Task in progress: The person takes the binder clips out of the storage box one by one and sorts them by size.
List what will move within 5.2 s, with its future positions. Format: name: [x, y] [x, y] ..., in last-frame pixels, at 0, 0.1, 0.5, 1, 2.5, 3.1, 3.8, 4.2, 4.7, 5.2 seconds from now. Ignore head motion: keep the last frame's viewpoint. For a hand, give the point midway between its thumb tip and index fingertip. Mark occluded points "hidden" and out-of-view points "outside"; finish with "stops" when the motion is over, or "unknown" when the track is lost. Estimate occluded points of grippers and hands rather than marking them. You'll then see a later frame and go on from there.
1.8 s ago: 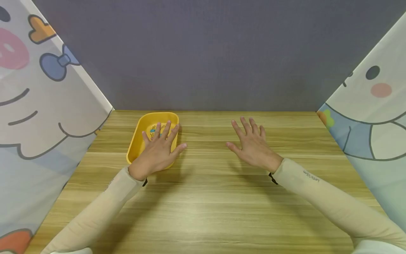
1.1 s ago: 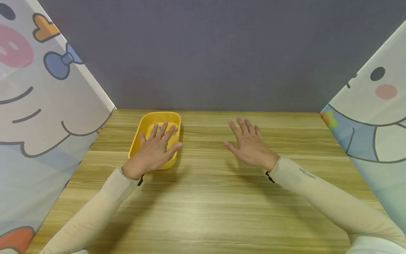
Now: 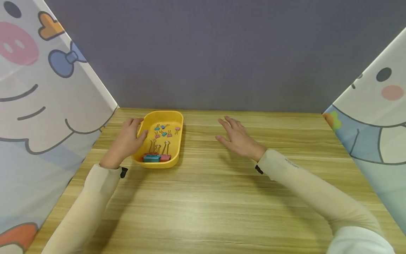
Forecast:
left hand: [140, 126] [137, 126] [133, 130] [133, 135] [138, 134] stops
right hand: [217, 128] [215, 128] [209, 130] unknown

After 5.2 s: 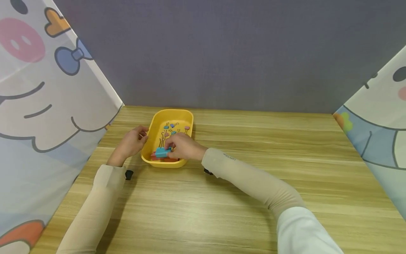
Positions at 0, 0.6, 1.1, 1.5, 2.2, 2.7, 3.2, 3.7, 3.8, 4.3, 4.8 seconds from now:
large blue binder clip: [162, 152] [168, 144] [185, 134] [198, 130] [211, 134] stops
right hand: [163, 155] [169, 147] [187, 138] [200, 134] [214, 136] [213, 135] [213, 134] [213, 131] [213, 129] [208, 123] [201, 128]

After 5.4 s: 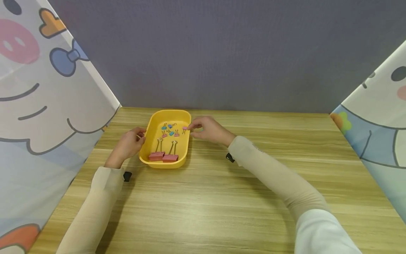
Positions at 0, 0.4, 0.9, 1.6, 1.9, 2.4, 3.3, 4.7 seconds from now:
large pink binder clip: [171, 157] [171, 157] [171, 157] [169, 158] [169, 158] [169, 157] [168, 154] [196, 130]
right hand: [186, 133] [175, 143] [168, 152] [167, 159] [168, 160] [169, 160] [169, 156] [197, 132]

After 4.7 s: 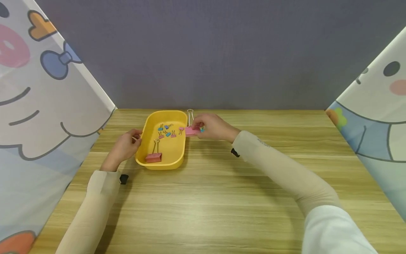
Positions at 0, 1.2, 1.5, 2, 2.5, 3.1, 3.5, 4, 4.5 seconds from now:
large pink binder clip: [192, 131] [219, 130] [218, 133] stops
right hand: [193, 133] [220, 132] [220, 135] [218, 134] [216, 134] [216, 134] [216, 129] [214, 128] [201, 131]

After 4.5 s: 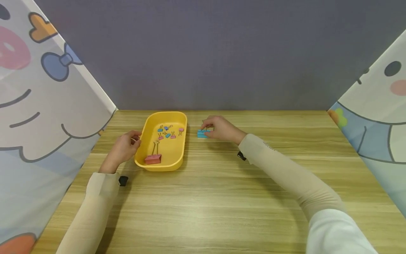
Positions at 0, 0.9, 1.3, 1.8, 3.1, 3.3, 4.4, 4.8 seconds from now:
large pink binder clip: [153, 159] [153, 159] [153, 159] [153, 159] [152, 159] [152, 159] [166, 142] [185, 134]
right hand: [202, 133] [175, 144] [167, 151] [158, 158] [153, 161] [153, 162] [168, 144] [187, 137]

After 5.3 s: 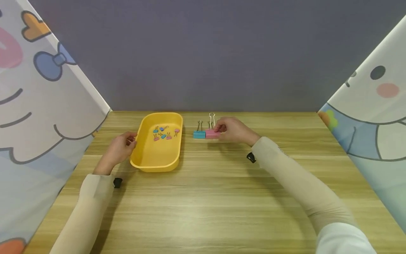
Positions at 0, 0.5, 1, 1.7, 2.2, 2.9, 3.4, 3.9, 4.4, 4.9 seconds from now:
large pink binder clip: [213, 132] [223, 132] stops
right hand: [217, 135] [228, 135] [233, 136] [230, 137] [228, 136] [221, 128] [196, 129] [175, 129] [168, 130] [163, 134]

